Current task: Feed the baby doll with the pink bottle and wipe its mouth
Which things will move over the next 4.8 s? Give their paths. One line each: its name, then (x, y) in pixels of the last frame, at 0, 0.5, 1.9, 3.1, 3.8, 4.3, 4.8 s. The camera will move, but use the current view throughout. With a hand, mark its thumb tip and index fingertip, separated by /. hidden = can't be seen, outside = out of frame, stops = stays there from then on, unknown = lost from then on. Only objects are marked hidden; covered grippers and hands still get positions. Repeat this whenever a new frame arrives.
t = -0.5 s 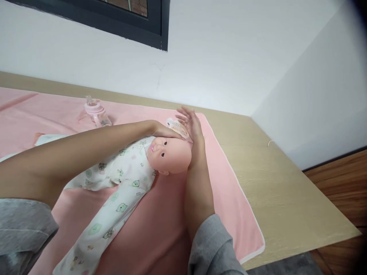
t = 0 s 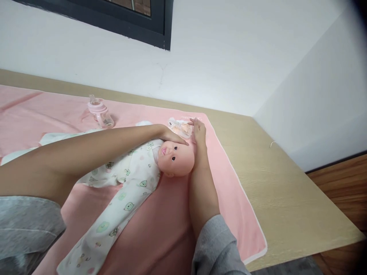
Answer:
baby doll in white pajamas: (119, 167) (111, 171) stops
white tissue: hidden hidden (147, 133) (156, 156) (156, 156) (153, 149) (156, 150)
left hand: (189, 146)/(189, 146) (190, 141)/(185, 145) (150, 134)/(152, 129) (162, 153)/(163, 153) (159, 152)/(162, 154) (156, 146)/(160, 146) (160, 149)/(165, 145)
right hand: (195, 118)/(187, 124) (187, 121)/(182, 124) (145, 121)/(144, 111) (178, 130)/(175, 128) stops

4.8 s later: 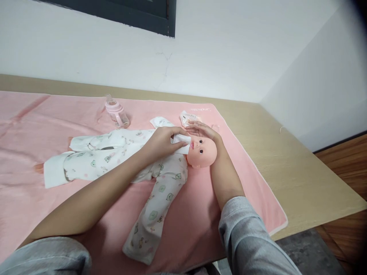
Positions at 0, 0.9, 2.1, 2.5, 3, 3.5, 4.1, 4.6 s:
left hand: (186, 142)/(189, 138) (181, 140)/(190, 140) (183, 144)/(197, 144) (184, 143)/(196, 143) (180, 140)/(190, 138) (182, 145)/(190, 144) (180, 146)/(191, 148) (182, 146)/(192, 147)

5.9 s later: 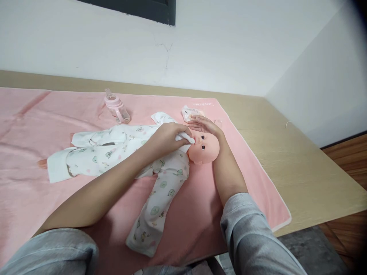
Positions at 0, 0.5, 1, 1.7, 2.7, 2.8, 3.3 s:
left hand: (187, 140)/(192, 140) (185, 137)/(190, 137) (183, 136)/(190, 136) (186, 136)/(191, 135) (195, 139)/(193, 142) (195, 139)/(193, 142) (194, 136)/(195, 137)

